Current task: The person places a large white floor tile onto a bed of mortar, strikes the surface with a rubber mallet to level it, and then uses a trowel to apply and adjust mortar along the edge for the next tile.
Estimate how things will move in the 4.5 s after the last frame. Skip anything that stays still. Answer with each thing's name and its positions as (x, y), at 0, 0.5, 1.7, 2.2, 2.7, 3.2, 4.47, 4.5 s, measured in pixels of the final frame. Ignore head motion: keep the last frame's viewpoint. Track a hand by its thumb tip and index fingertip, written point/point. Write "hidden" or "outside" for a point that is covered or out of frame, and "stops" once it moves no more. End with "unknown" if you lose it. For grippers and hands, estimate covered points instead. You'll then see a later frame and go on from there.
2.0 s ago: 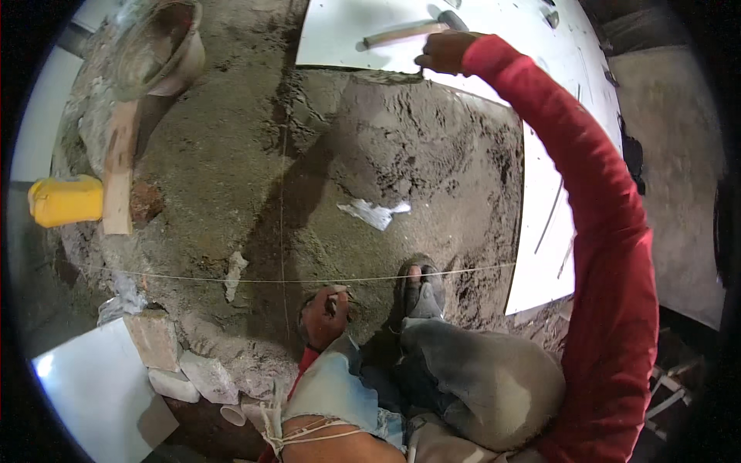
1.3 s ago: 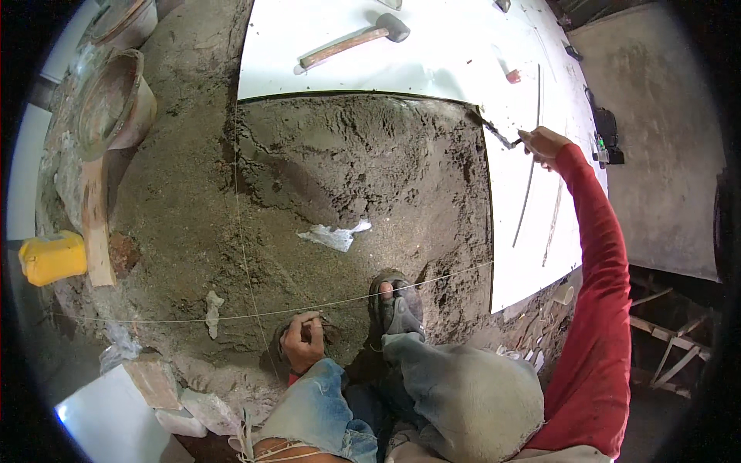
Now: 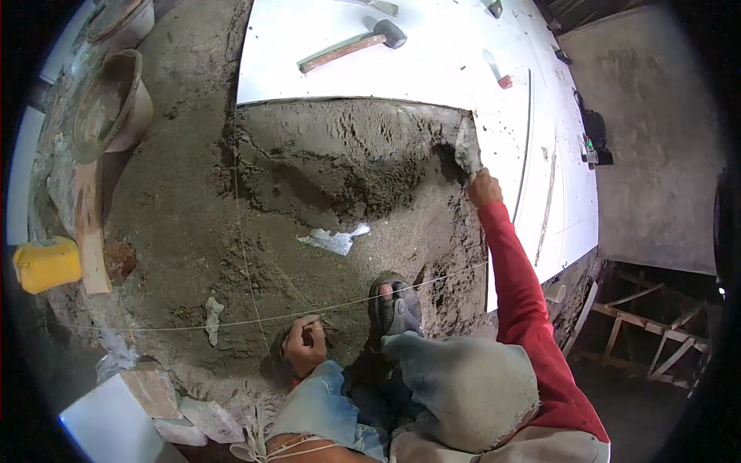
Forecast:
metal mortar trowel: (469, 155) (473, 147) (365, 82) (271, 99) (371, 128) (389, 89) (434, 139) (419, 146)
right hand: (468, 174)/(474, 178) (461, 167)/(469, 174) (386, 109)/(399, 99) (314, 99)/(308, 85) (408, 128)/(403, 117) (416, 114)/(420, 101) (435, 170)/(445, 164) (426, 179)/(436, 173)

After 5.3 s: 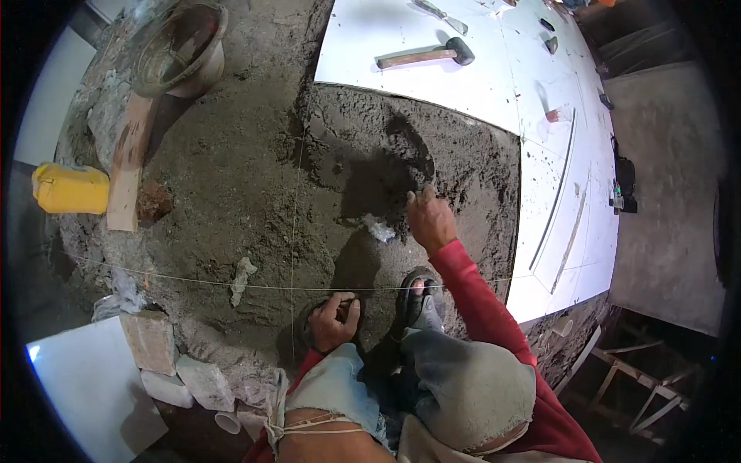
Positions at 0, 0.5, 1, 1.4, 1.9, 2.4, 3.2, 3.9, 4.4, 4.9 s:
metal mortar trowel: (417, 162) (397, 157) (394, 172) (408, 142) (368, 142) (355, 146) (422, 177) (378, 125) (505, 161) (354, 126)
right hand: (409, 197)/(422, 194) (399, 191)/(410, 190) (395, 206)/(406, 195) (407, 186)/(417, 178) (383, 174)/(393, 169) (392, 160)/(395, 147) (436, 210)/(450, 204) (403, 146)/(409, 146) (499, 179)/(504, 186) (353, 162)/(356, 162)

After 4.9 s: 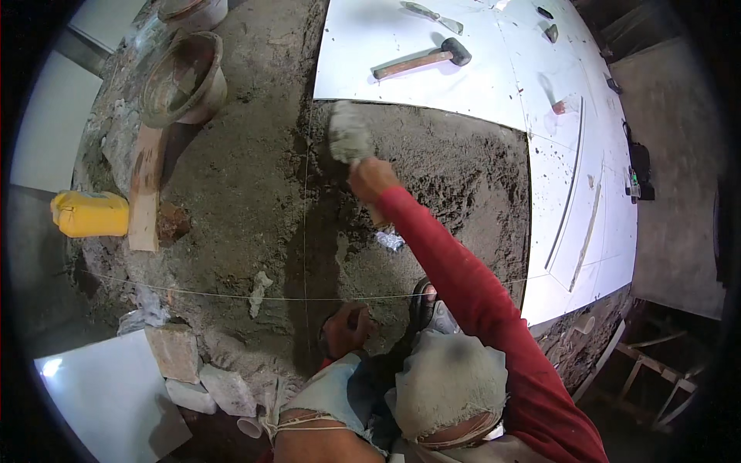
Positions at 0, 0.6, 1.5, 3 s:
metal mortar trowel: (350, 139) (487, 156) (453, 193) (439, 170)
right hand: (352, 174)/(356, 174) (495, 176)/(501, 181) (465, 228)/(457, 231) (464, 190)/(470, 198)

